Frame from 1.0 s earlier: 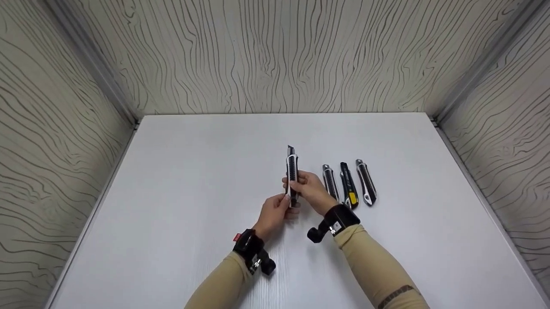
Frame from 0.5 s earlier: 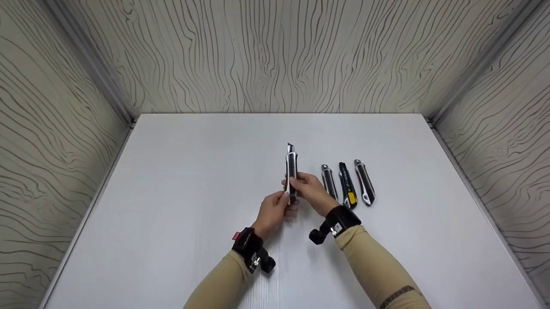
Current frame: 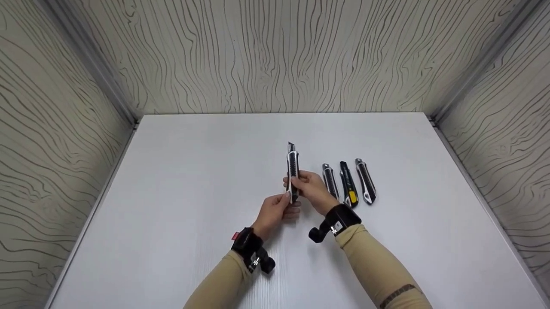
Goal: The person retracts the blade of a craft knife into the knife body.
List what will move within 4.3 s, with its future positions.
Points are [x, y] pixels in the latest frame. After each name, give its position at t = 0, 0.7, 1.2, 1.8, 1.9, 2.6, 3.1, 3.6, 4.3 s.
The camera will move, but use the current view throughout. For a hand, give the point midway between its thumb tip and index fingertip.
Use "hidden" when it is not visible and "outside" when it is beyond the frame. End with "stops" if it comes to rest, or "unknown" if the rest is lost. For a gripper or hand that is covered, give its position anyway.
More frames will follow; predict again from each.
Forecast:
silver and black craft knife: [293, 173] [291, 174] [292, 174] [291, 176] [290, 176] [304, 181] [314, 184] [312, 190] [310, 191]
left hand: [300, 204] [298, 204] [299, 204] [300, 207] [299, 207] [310, 212] [322, 215] [307, 210] [304, 208]
right hand: [296, 185] [294, 185] [295, 186] [295, 189] [296, 188] [309, 193] [321, 194] [318, 200] [316, 203]

